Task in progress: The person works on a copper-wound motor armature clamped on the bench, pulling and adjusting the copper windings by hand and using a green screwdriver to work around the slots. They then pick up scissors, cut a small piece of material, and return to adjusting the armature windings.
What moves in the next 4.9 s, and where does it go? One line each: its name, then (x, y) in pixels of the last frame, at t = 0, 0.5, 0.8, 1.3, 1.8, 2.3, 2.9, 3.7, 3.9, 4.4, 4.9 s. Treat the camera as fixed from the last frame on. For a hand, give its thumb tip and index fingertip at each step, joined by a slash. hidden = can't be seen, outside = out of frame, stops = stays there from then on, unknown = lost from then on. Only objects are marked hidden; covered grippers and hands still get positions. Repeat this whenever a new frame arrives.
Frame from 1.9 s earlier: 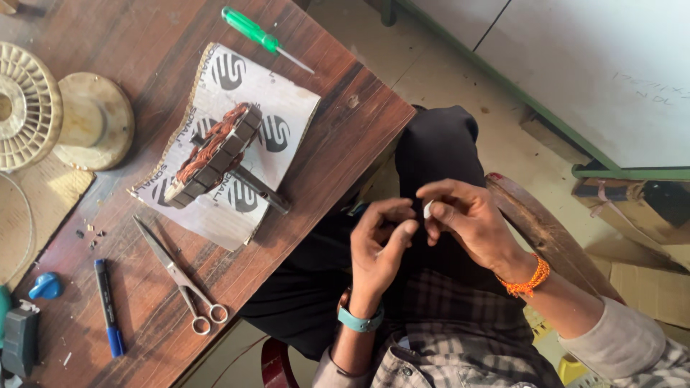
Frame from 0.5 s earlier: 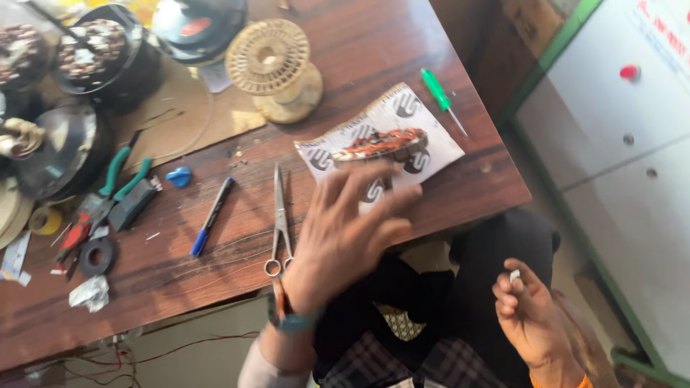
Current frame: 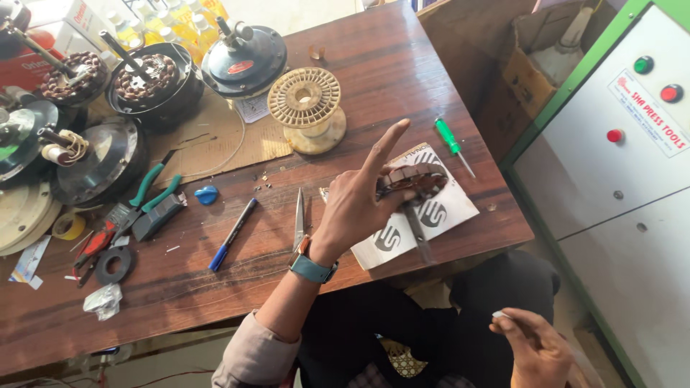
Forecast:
copper-wound motor armature: (410, 181) (418, 201) (415, 204) (419, 207) (422, 210) (424, 207) (421, 207) (430, 210) (435, 205) (424, 200) (394, 186)
small white insulation piece: (499, 315) (457, 191) (448, 195) (441, 206) (445, 205) (446, 193) (440, 198) (450, 204) (458, 197) (545, 211) (496, 299)
left hand: (411, 200)/(395, 125) (422, 211)/(417, 139) (418, 213)/(420, 162) (433, 217)/(435, 178) (433, 217)/(435, 188) (437, 218)/(436, 173) (432, 210)/(427, 189) (444, 215)/(431, 189) (450, 213)/(435, 185) (426, 212)/(421, 181) (396, 222)/(395, 173)
right hand: (502, 316)/(506, 307) (464, 195)/(470, 186) (457, 189)/(459, 188) (445, 205)/(451, 203) (450, 203)/(458, 199) (447, 201)/(453, 200) (443, 209)/(443, 199) (455, 213)/(452, 203) (465, 204)/(461, 196) (546, 208)/(554, 205) (499, 292)/(502, 292)

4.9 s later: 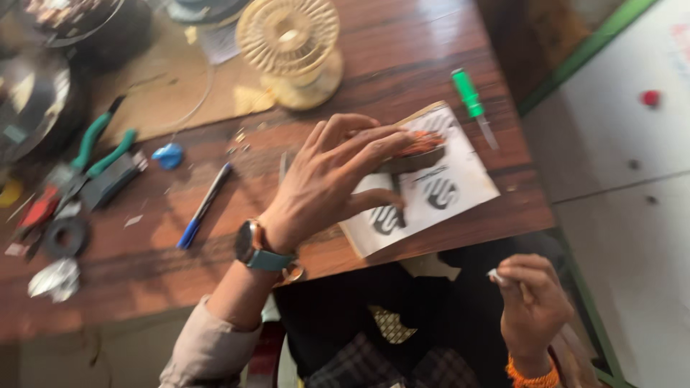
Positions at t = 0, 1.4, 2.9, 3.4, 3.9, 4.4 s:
metal scissors: (285, 172) (285, 229) (333, 330) (312, 236) (285, 227) (285, 227)
small white insulation piece: (495, 275) (261, 281) (290, 281) (278, 278) (334, 290) (438, 234)
left hand: (396, 198)/(401, 140) (250, 281)/(256, 273) (281, 278)/(287, 274) (265, 270)/(260, 254) (324, 278)/(322, 268) (366, 249)/(354, 200)
right hand: (499, 268)/(502, 268) (303, 280)/(303, 266) (365, 378)/(352, 368) (348, 266)/(346, 238) (336, 289)/(331, 280) (440, 235)/(448, 219)

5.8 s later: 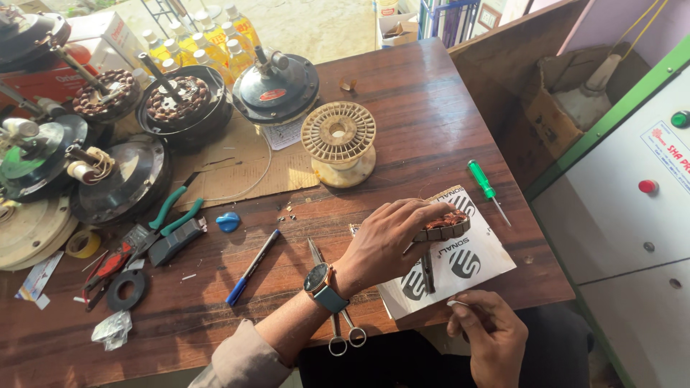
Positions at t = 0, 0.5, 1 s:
copper-wound motor armature: (431, 227) (432, 228) (432, 241)
small white insulation piece: (456, 304) (491, 300) (491, 300)
left hand: (435, 247)/(446, 206) (436, 242)/(430, 202) (440, 256)/(449, 215)
right hand: (458, 304)/(459, 299) (491, 302)/(494, 297) (494, 302)/(496, 298)

